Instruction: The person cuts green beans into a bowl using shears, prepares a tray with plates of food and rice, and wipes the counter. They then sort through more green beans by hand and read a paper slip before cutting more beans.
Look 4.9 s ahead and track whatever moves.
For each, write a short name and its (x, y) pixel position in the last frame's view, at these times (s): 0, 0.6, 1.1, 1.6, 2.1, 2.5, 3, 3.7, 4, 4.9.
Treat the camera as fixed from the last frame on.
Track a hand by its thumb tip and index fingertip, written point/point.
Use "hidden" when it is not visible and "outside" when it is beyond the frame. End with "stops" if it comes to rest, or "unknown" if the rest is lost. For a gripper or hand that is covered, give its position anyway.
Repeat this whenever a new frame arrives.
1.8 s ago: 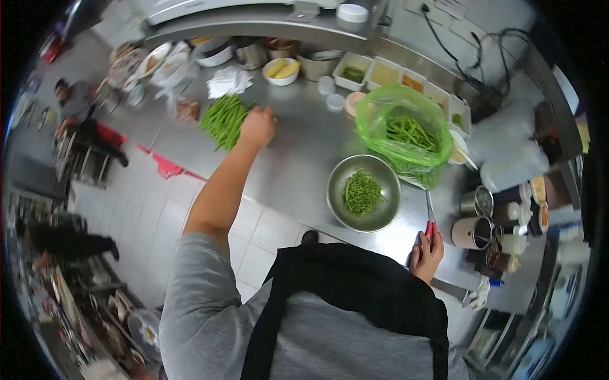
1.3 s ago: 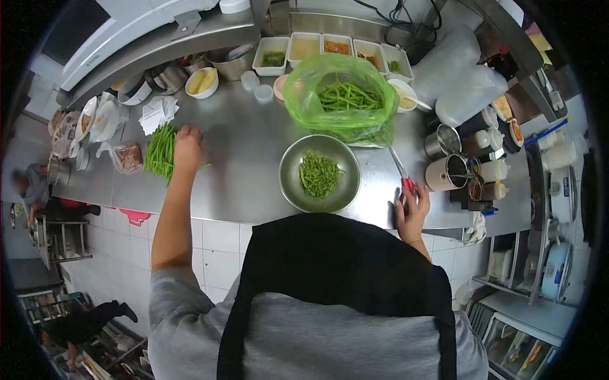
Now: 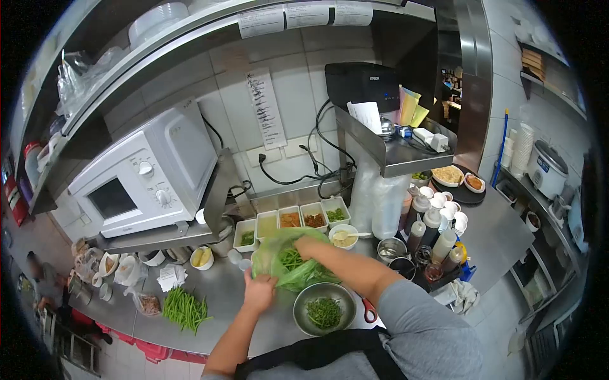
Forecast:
steel bowl of cut green beans: (324, 310) (324, 310) (324, 311) (344, 303) stops
small metal cup: (106, 293) (106, 293) (106, 293) (106, 293) (106, 293) (106, 293) (106, 293) (106, 293) (106, 293) (99, 315)
left hand: (270, 294)/(276, 281) (188, 321)/(182, 316) outside outside outside unknown
right hand: (304, 263)/(295, 251) (300, 259)/(290, 242) (343, 299)/(341, 287) (365, 280)/(361, 267) (332, 269)/(328, 266) (300, 295)/(294, 293) outside/(209, 379) (107, 308)/(107, 309) (110, 285)/(114, 288) (103, 311)/(105, 314)

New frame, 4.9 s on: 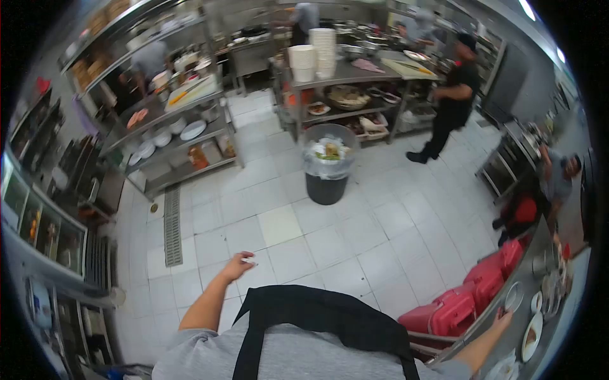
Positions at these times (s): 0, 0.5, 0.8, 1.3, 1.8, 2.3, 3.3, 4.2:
small metal cup: (514, 297) (325, 203) (233, 160) (111, 226) (82, 300) (60, 319) hidden hidden
left hand: (255, 266)/(253, 257) (162, 319)/(161, 322) (171, 325)/(172, 330) (176, 329)/(182, 336) (87, 309)/(90, 311) (66, 327)/(67, 329) unknown
right hand: (512, 310)/(508, 307) (339, 202)/(340, 204) (237, 163)/(239, 165) (115, 222)/(116, 224) (84, 292)/(84, 291) (57, 308)/(59, 307) unknown

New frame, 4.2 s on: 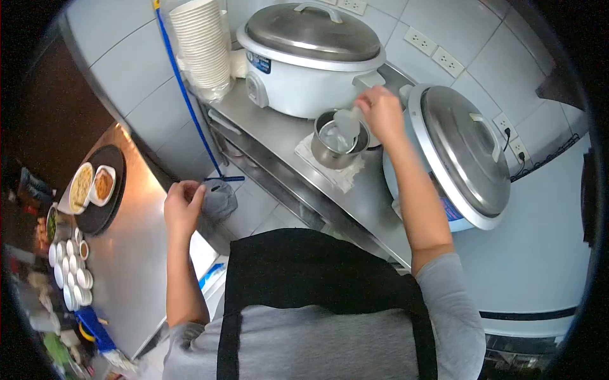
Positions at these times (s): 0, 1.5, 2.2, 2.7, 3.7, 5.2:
left hand: (202, 188)/(195, 188) outside outside outside outside outside
right hand: (358, 103)/(363, 101) (310, 357)/(308, 356) outside (102, 325)/(97, 320) (113, 354)/(114, 350) unknown

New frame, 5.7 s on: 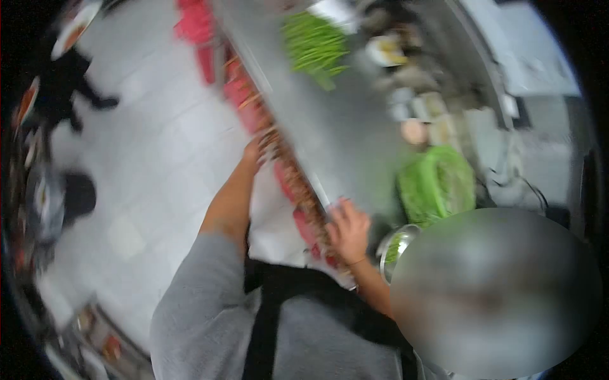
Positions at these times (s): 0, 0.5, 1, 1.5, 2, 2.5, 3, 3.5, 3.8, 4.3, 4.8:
white oval plate of rice and stir-fry: (76, 28) (76, 28) (76, 28) (76, 28) (76, 28) (76, 28) (76, 28) (276, 21) (244, 58) (229, 152) (326, 235)
white square dish of orange stir-fry: hidden hidden hidden hidden hidden hidden hidden (387, 120) (363, 167) (392, 185) (392, 185)
wooden clothespin: hidden hidden hidden hidden (269, 148) (233, 96) (256, 29) (241, 49) (206, 100) (193, 219) (254, 295)
left hand: (258, 136)/(262, 138) (249, 144)/(259, 148) (265, 161)/(275, 162) (267, 152)/(267, 153) (268, 143)/(262, 141) (227, 100)/(217, 94) (251, 40)/(262, 24) (232, 31)/(238, 33) (195, 80)/(207, 70) (179, 215)/(192, 184) (261, 284)/(279, 243)

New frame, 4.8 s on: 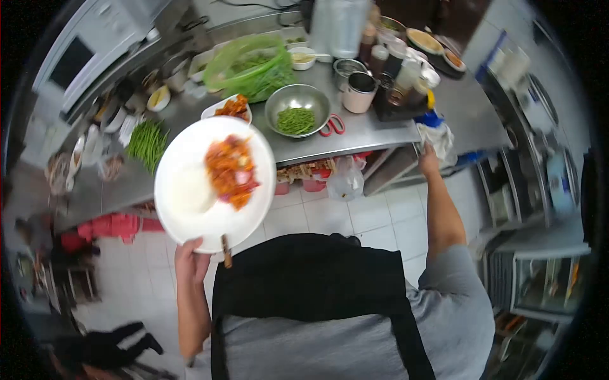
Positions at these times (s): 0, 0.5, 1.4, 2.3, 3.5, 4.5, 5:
white oval plate of rice and stir-fry: (215, 184) (370, 172) (397, 164) (394, 163) (400, 152) (477, 134) (473, 104)
white wiping cloth: (436, 140) (436, 136) (424, 137) (422, 143) (442, 145) stops
wooden clothespin: (226, 251) (376, 228) (416, 210) (419, 206) (434, 208) hidden hidden
left hand: (199, 239)/(195, 218) (357, 209)/(345, 189) (397, 198)/(380, 176) (399, 195)/(380, 176) (421, 196)/(403, 177) (384, 174)/(368, 167) (262, 188)/(262, 180)
right hand: (418, 153)/(422, 141) (441, 134)/(442, 133) (439, 149)/(430, 146) (437, 154)/(433, 153) (460, 147)/(461, 133) (499, 150)/(491, 140) (478, 78)/(476, 73)

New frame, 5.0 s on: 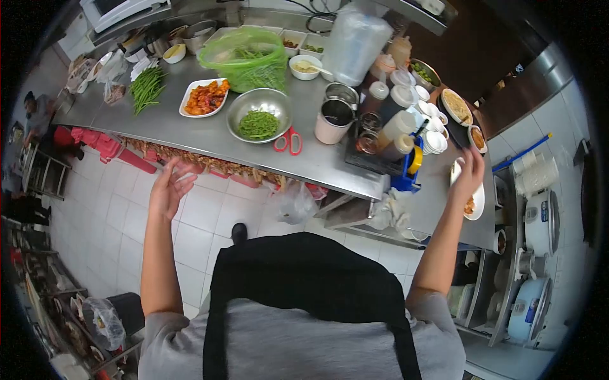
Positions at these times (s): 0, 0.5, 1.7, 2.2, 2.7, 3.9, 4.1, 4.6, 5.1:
white square dish of orange stir-fry: (205, 98) (205, 98) (184, 124) (186, 124) (185, 123) (231, 163) (291, 188) (353, 214) (356, 210)
white wiping cloth: (392, 211) (392, 211) (392, 211) hidden hidden (392, 210) (394, 204) (387, 197) (399, 201)
metal tongs: hidden hidden (200, 98) (187, 94) (180, 85) hidden hidden hidden hidden
left hand: (167, 163)/(179, 158) (177, 111)/(180, 108) (170, 146)/(169, 137) (171, 145)/(169, 135) (170, 141)/(171, 135) (202, 179)/(210, 162) (259, 203)/(265, 182) (326, 225)/(325, 201) (329, 224)/(328, 200)
right hand: (468, 153)/(471, 147) (347, 103)/(355, 102) (207, 97)/(217, 94) (191, 84)/(206, 87) (186, 79)/(199, 75) (398, 229)/(403, 230) (409, 211)/(416, 208) (391, 209)/(385, 200) (392, 220)/(388, 213)

